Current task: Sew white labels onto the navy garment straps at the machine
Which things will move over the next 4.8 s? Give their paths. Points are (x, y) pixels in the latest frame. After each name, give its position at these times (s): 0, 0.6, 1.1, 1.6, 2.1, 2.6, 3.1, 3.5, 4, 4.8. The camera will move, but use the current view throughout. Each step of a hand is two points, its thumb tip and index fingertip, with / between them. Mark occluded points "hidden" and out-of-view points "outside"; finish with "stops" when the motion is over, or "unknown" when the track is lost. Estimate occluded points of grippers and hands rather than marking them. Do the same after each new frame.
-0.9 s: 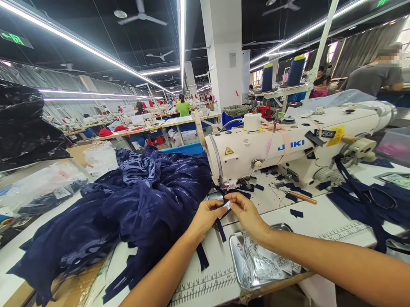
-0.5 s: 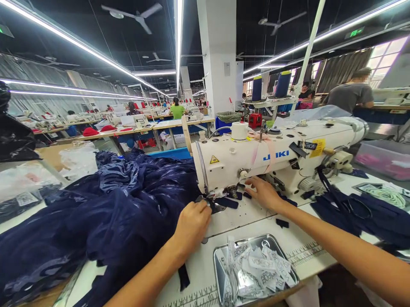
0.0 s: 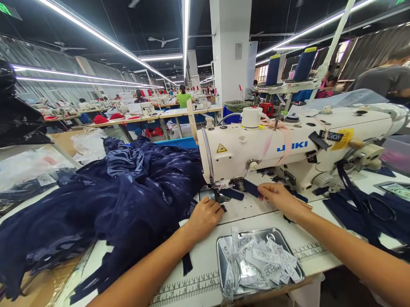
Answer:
short navy strap piece: (252, 188) (238, 206) (239, 203) (230, 212) (223, 210) (222, 212) (221, 210) (221, 204) (222, 201) (223, 198)
left hand: (220, 211)/(217, 216) (217, 213)/(214, 219) (217, 214)/(215, 219) (216, 215)/(213, 221) (217, 216)/(215, 219) (216, 215)/(214, 220) (214, 218)/(211, 221) (218, 218)/(220, 220) (219, 214)/(222, 215) (220, 208)/(222, 211)
right hand: (256, 187)/(258, 199) (249, 217)/(244, 215) (248, 217)/(243, 218) (232, 207)/(232, 213) (224, 205)/(227, 212) (222, 206)/(223, 213) (229, 215)/(222, 218) (235, 204)/(222, 203) (236, 202)/(221, 200) (235, 198)/(221, 196)

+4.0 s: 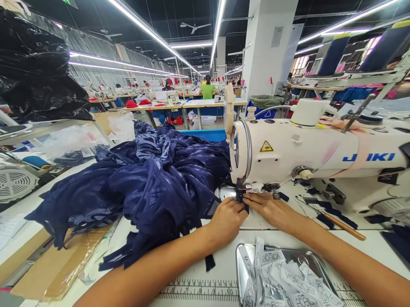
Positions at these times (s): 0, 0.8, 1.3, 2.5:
left hand: (239, 215)/(242, 218) (241, 209)/(243, 213) (230, 207)/(234, 208) (227, 207)/(234, 197)
right hand: (260, 207)/(242, 201) (259, 202)/(243, 197) (252, 207)/(244, 201) (248, 207)/(240, 204)

